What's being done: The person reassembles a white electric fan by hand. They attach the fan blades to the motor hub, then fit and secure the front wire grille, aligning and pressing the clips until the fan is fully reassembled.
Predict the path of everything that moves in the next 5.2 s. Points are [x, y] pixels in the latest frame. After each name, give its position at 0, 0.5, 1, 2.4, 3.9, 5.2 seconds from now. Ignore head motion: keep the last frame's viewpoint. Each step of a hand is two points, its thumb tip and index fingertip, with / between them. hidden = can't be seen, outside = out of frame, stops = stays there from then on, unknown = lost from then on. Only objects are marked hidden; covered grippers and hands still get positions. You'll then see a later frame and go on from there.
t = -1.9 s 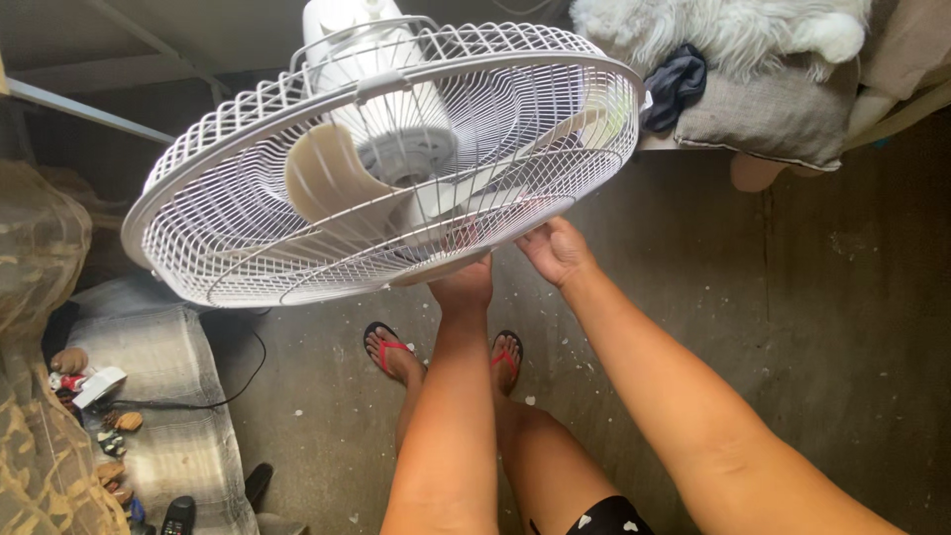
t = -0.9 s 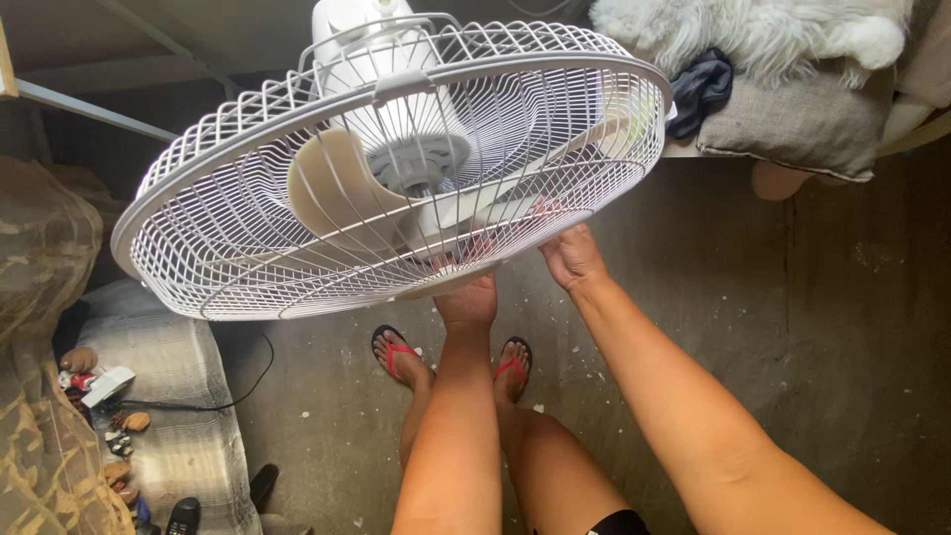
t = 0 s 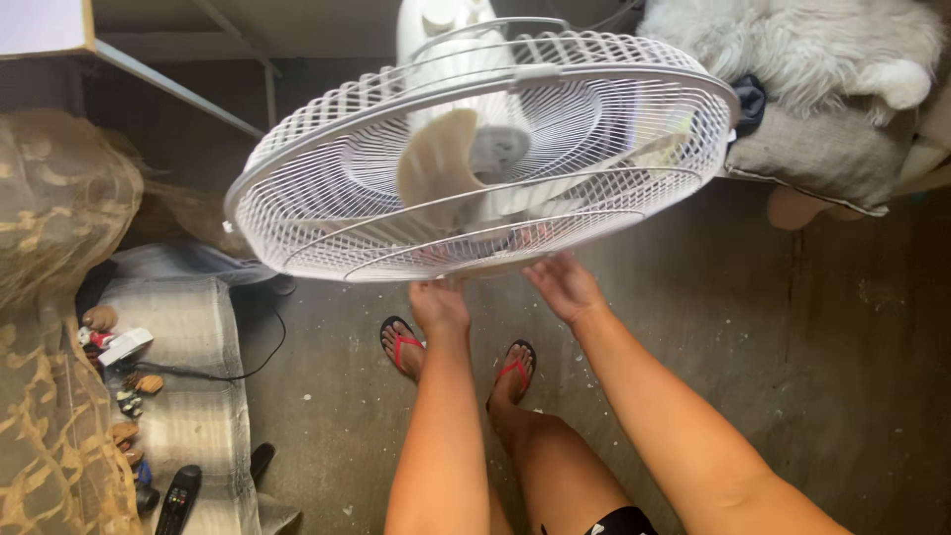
white electric fan with wire grille: [481, 158] [519, 159] [479, 158] [467, 161] [521, 142] [526, 142]
left hand: [419, 269]/[424, 249] [388, 268]/[398, 250] [389, 260]/[404, 240] [371, 254]/[384, 240] [383, 260]/[372, 249] [380, 266]/[377, 245]
right hand: [555, 243]/[541, 239] [452, 310]/[450, 300] [353, 176]/[362, 53] [356, 211]/[373, 70] [438, 252]/[430, 244] [434, 257]/[432, 245]

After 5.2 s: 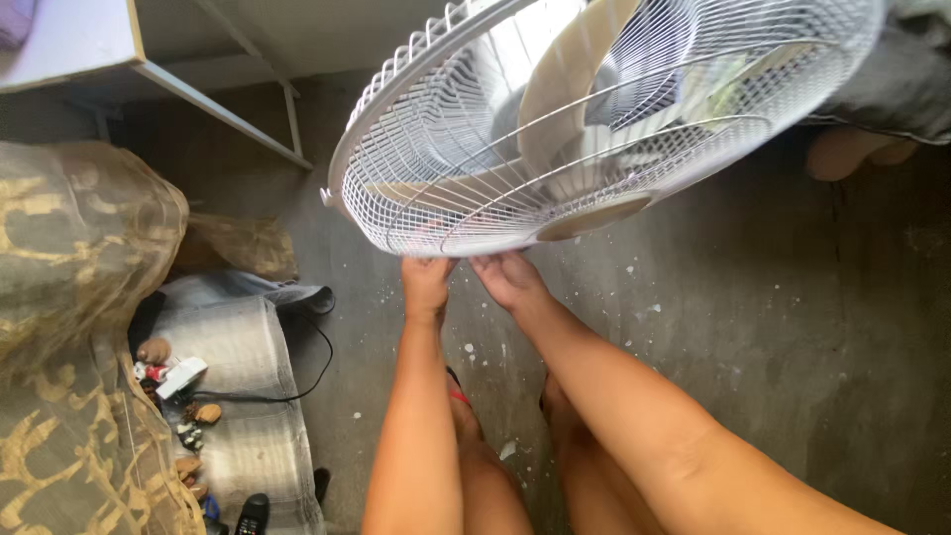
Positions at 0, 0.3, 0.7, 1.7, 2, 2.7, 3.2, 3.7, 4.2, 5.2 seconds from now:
white electric fan with wire grille: [587, 101] [588, 119] [623, 53] [561, 126] [591, 101] [579, 106] [531, 143] [589, 82] [584, 85] [581, 101]
left hand: [453, 246]/[446, 227] [379, 238]/[391, 219] [320, 98]/[367, 89] [232, 68]/[296, 85] outside/[380, 6] outside/[363, 24] [291, 176]/[316, 173] [304, 230]/[349, 222] [327, 228]/[359, 228] [360, 250]/[344, 240]
right hand: [496, 235]/[490, 225] [574, 270]/[556, 266] outside outside/[721, 31] outside/[727, 38] outside/[715, 31] outside [473, 250]/[356, 110] [460, 233]/[315, 127] [459, 244]/[322, 110]

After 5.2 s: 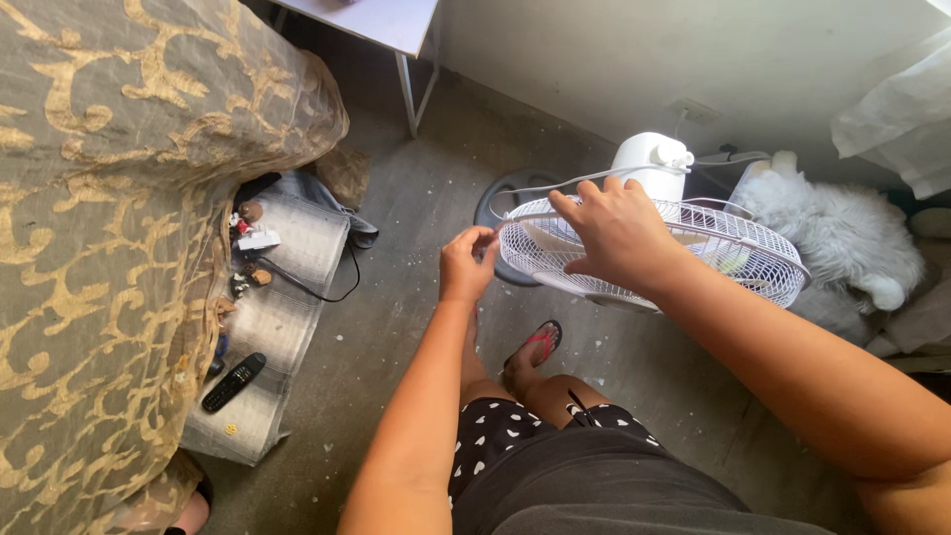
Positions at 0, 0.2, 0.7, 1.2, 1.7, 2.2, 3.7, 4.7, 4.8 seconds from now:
white electric fan with wire grille: [651, 250] [645, 252] [641, 248] [641, 243] [649, 252] [652, 256] [654, 253] [632, 244] [633, 245]
left hand: [497, 242]/[492, 232] [494, 238]/[490, 221] [495, 239]/[490, 234] [494, 234]/[490, 231] [499, 245]/[494, 236] [502, 241]/[509, 237] [517, 253]/[522, 251] [487, 198]/[484, 212] [486, 198]/[483, 209]
right hand: [574, 275]/[558, 195] [569, 273]/[559, 204] [519, 227]/[499, 220] [516, 226]/[498, 224] [527, 211]/[527, 206] [528, 250]/[537, 240] [514, 270]/[525, 247] [663, 187]/[666, 193] [667, 188]/[670, 199]

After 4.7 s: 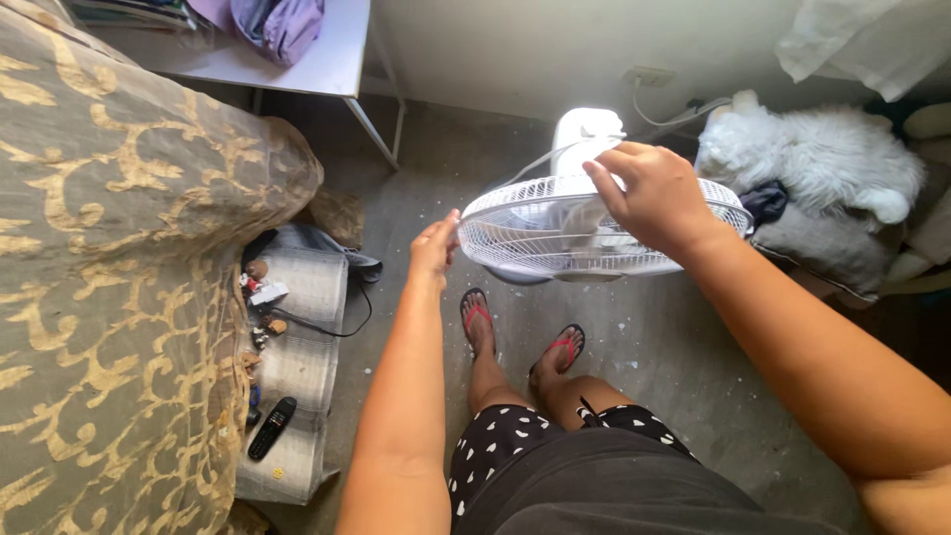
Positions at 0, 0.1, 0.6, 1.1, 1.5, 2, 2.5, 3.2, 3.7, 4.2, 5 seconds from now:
white electric fan with wire grille: [599, 223] [601, 224] [626, 226] [622, 226] [586, 226] [586, 221] [587, 223] [581, 229] [522, 229] [533, 226] [538, 236]
left hand: [458, 217]/[460, 230] [458, 216]/[458, 227] [454, 182]/[458, 187] [760, 236]/[771, 200] [715, 229]/[726, 212] [701, 236]/[710, 224] [718, 233]/[711, 228] [725, 256]/[752, 224] [569, 309]/[568, 300] [577, 290]/[574, 271] [490, 289]/[495, 278]
right hand: [588, 167]/[596, 171] [591, 167]/[602, 175] [630, 166]/[633, 171] [760, 212]/[741, 200] [735, 236]/[715, 232] [730, 244]/[716, 245] [727, 245]/[715, 248] [729, 241]/[713, 240] [620, 287]/[616, 278] [644, 275]/[626, 261] [636, 291]/[616, 265]

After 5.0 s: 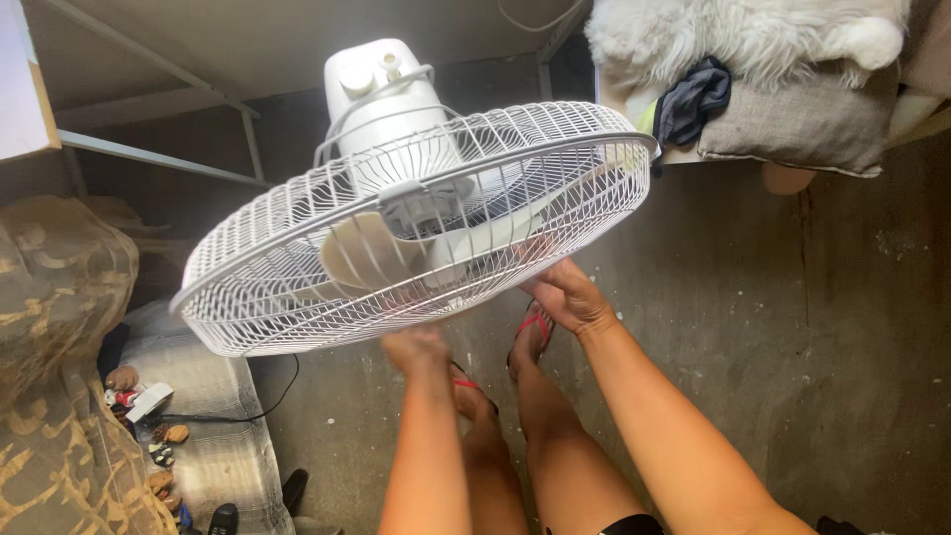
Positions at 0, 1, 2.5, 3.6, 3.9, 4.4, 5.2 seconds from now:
white electric fan with wire grille: [419, 223] [409, 200] [435, 187] [504, 146] [492, 146] [496, 158] [498, 153]
left hand: [385, 311]/[394, 291] [515, 247]/[371, 95] [343, 338]/[187, 201] [368, 294]/[365, 292] [362, 296]/[363, 288] [373, 309]/[367, 294] [379, 298]/[375, 281]
right hand: [549, 268]/[524, 231] [541, 205]/[513, 188] [399, 248]/[361, 239] [445, 271]/[437, 261] [435, 270]/[428, 259] [434, 278]/[434, 264] [435, 276]/[424, 265]

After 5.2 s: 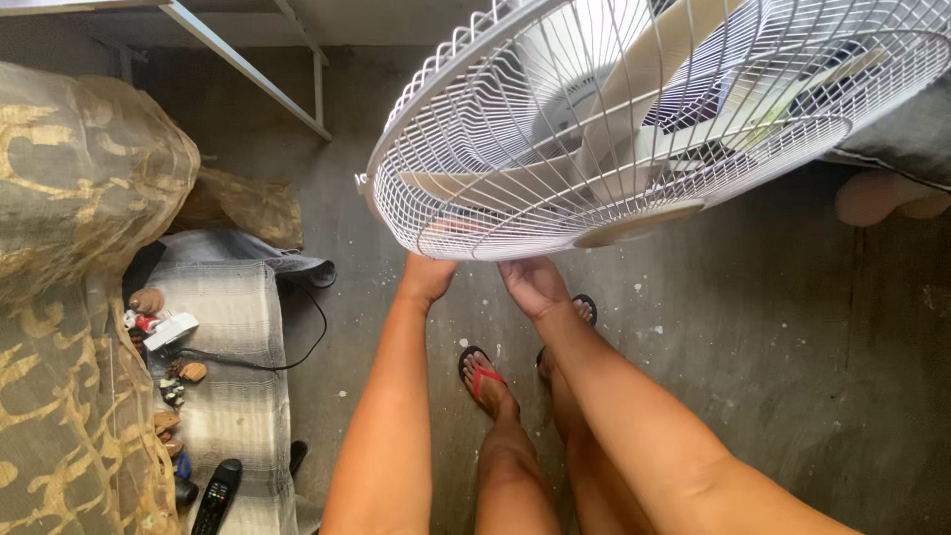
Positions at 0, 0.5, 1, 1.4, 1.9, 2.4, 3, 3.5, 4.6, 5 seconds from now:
white electric fan with wire grille: [632, 111] [639, 115] [641, 117] [637, 111] [648, 110] [642, 111] [626, 101] [656, 60] [607, 61] outside
left hand: [466, 247]/[464, 228] [466, 253]/[461, 245] [465, 257]/[464, 232] [473, 244]/[471, 223] [483, 244]/[476, 230] [481, 247]/[473, 239] [402, 251]/[436, 236] [417, 245]/[432, 213] [435, 255]/[447, 225] [362, 268]/[404, 256]
right hand: [525, 237]/[514, 224] [533, 207]/[514, 192] [537, 206]/[517, 192] [539, 206]/[516, 193] [541, 206]/[513, 194] [543, 205]/[511, 196] [787, 173]/[751, 166] [584, 124]/outside [541, 138]/outside outside

